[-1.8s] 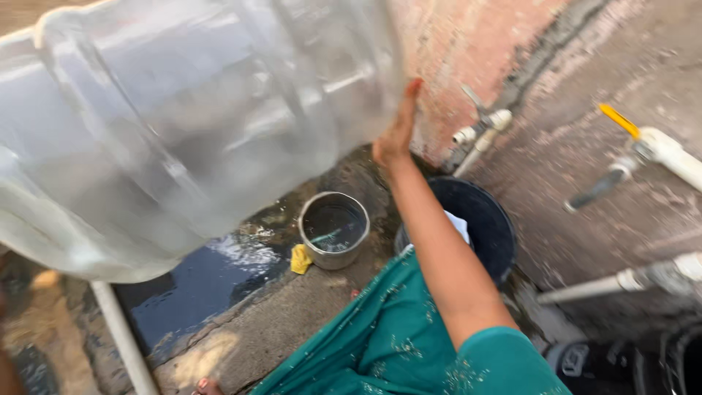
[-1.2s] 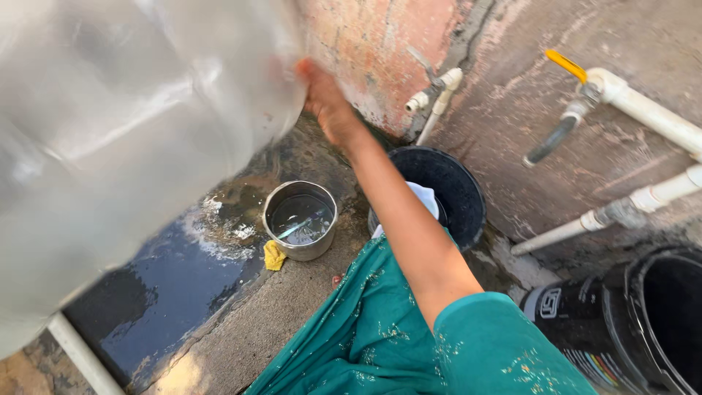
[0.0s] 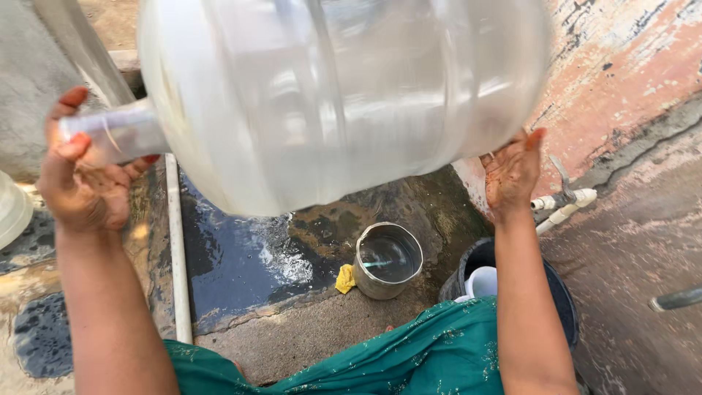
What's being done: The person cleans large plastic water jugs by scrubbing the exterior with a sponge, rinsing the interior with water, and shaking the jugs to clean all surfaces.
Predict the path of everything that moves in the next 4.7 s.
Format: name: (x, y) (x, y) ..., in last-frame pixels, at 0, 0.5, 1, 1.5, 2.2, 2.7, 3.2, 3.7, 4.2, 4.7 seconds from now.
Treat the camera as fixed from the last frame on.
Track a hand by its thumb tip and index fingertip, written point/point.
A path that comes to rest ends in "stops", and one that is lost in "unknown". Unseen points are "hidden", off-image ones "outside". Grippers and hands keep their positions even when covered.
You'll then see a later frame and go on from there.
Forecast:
large clear plastic water jug: (335, 88) (347, 194) (350, 102) (335, 203) (369, 122) (323, 230) (376, 122) (335, 230) (335, 104) (274, 155)
left hand: (93, 132)/(96, 112) (194, 181)/(200, 210) (123, 157)/(127, 144) (175, 191)/(184, 222) (59, 154)/(98, 160) (160, 193)/(166, 222) (106, 150)/(99, 153) (182, 202)/(187, 220) (75, 150)/(60, 142) (0, 140)/(2, 136)
right hand: (529, 134)/(495, 117) (462, 160)/(459, 168) (535, 142)/(494, 122) (445, 162)/(444, 167) (521, 141)/(491, 103) (412, 175)/(424, 194) (547, 138)/(509, 120) (432, 175)/(440, 192) (551, 143)/(490, 112) (437, 167)/(401, 181)

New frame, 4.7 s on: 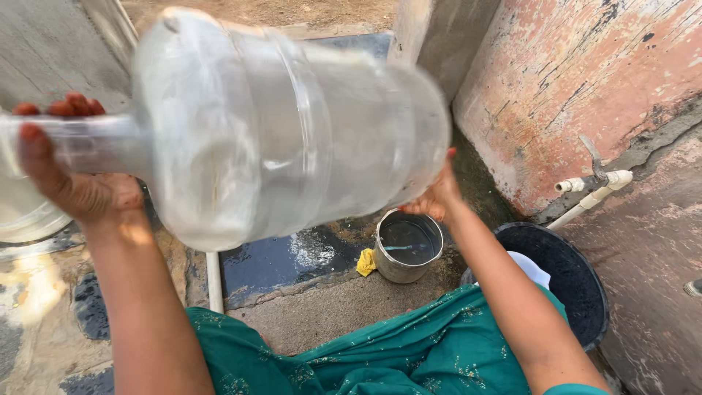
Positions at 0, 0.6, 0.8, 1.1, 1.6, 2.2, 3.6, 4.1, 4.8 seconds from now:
large clear plastic water jug: (287, 137) (242, 246) (244, 191) (321, 63) (306, 227) (338, 90) (323, 208) (320, 92) (293, 143)
left hand: (47, 122)/(46, 119) (295, 175)/(263, 135) (130, 132)/(125, 124) (99, 150)/(99, 132) (219, 167)/(192, 180) (245, 158)/(163, 51) (233, 171)/(210, 190) (144, 126)/(157, 114) (158, 137)/(149, 153)
right hand: (445, 150)/(410, 165) (245, 194)/(255, 147) (226, 146)/(248, 100) (514, 8)/outside (424, 205)/(430, 242) (476, 113)/(448, 112) (456, 148)/(458, 179) (517, 107)/(500, 104) (462, 124)/(452, 139)

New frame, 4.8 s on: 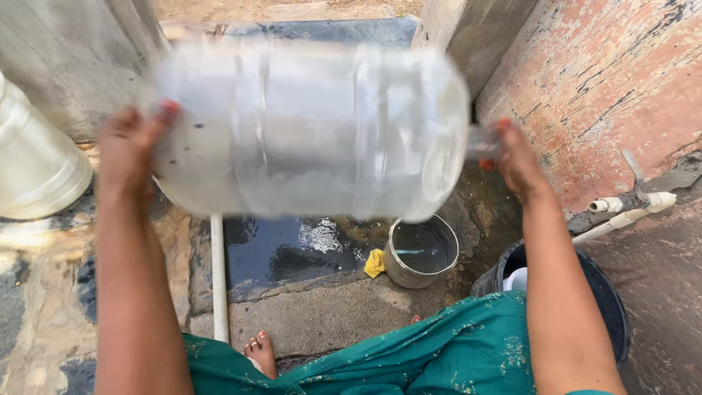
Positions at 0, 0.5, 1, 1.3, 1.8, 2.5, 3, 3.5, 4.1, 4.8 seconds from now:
large clear plastic water jug: (313, 129) (315, 82) (325, 84) (339, 86) (335, 213) (334, 88) (326, 106) (339, 92) (333, 55) (340, 223)
left hand: (166, 113)/(157, 129) (182, 102)/(118, 59) (158, 94)/(159, 105) (195, 141)/(157, 92) (244, 152)/(206, 176) (213, 118)/(177, 94) (171, 125)/(165, 117) (216, 143)/(165, 86) (103, 153)/(134, 114) (247, 176)/(209, 196)
right hand: (502, 122)/(487, 137) (534, 94)/(495, 103) (527, 108)/(505, 117) (537, 120)/(514, 108) (471, 172)/(465, 204) (517, 123)/(480, 138) (519, 121)/(495, 131) (515, 124)/(489, 130) (601, 116)/(533, 109) (479, 164)/(474, 200)

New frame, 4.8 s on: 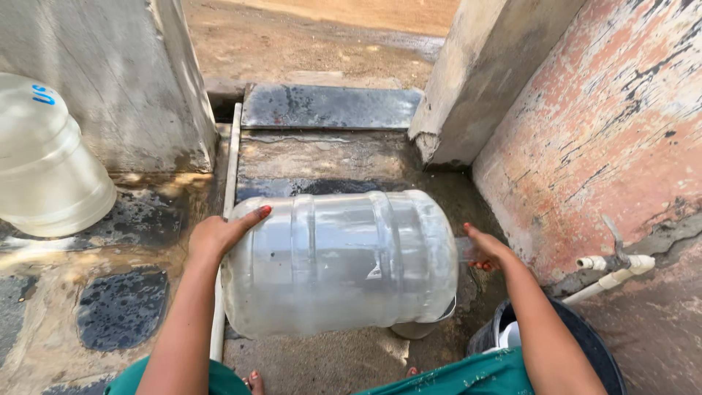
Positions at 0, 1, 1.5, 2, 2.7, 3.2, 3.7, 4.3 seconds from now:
large clear plastic water jug: (342, 261) (342, 257) (366, 124) (335, 241) (354, 138) (357, 212) (349, 158) (371, 105)
left hand: (266, 210)/(228, 227) (272, 202)/(232, 212) (234, 214)/(167, 137) (255, 200)/(226, 218) (261, 157)/(227, 131) (265, 181)/(243, 189) (259, 150)/(227, 147) (225, 149)/(205, 122)
right hand: (470, 216)/(466, 249) (465, 222)/(461, 249) (538, 169)/(521, 155) (472, 208)/(459, 232) (534, 170)/(512, 172) (504, 194)/(492, 211) (519, 175)/(498, 183) (563, 170)/(530, 168)

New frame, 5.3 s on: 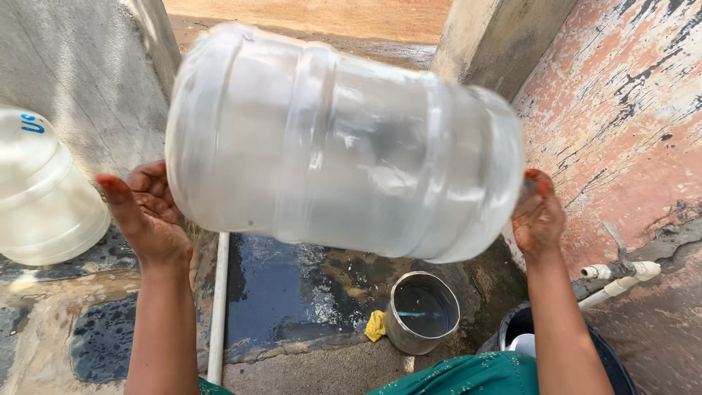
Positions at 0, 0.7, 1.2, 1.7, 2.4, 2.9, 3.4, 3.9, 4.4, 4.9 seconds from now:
large clear plastic water jug: (342, 148) (333, 274) (358, 143) (342, 266) (331, 191) (334, 209) (356, 183) (334, 205) (347, 181) (337, 200)
left hand: (129, 180)/(179, 168) (252, 218)/(221, 232) (238, 215)/(195, 149) (261, 218)/(231, 227) (234, 191)/(198, 184) (234, 192)/(219, 201) (252, 193)/(232, 175) (243, 194)/(225, 187) (252, 191)/(235, 176) (233, 200)/(224, 201)
right hand: (539, 181)/(516, 181) (470, 226)/(460, 257) (559, 188)/(523, 182) (475, 229)/(469, 243) (484, 199)/(470, 211) (482, 205)/(473, 217) (508, 205)/(482, 216) (473, 205)/(461, 213) (499, 191)/(480, 199) (482, 204)/(468, 213)

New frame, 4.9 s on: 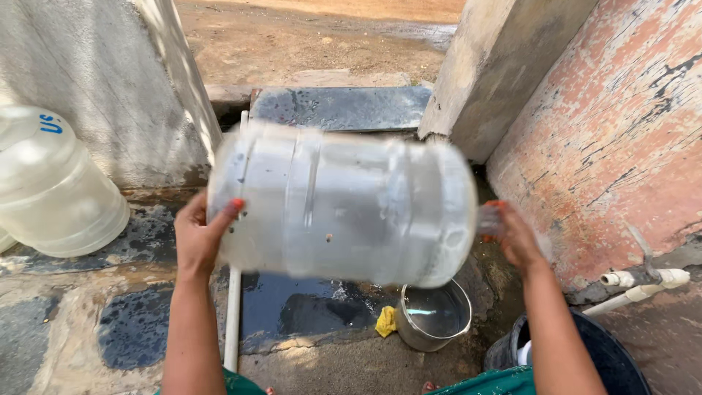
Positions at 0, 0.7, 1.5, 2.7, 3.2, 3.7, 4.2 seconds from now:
large clear plastic water jug: (344, 205) (346, 248) (370, 158) (341, 249) (359, 154) (350, 252) (375, 159)
left hand: (234, 210)/(227, 208) (262, 217)/(229, 226) (229, 262)/(213, 200) (253, 219)/(233, 228) (148, 239)/(188, 201) (266, 218)/(233, 226) (199, 246)/(185, 195)
right hand: (501, 206)/(485, 215) (481, 219)/(470, 242) (590, 188)/(555, 187) (484, 214)/(470, 237) (598, 201)/(572, 193) (491, 224)/(484, 246) (600, 213)/(568, 200)

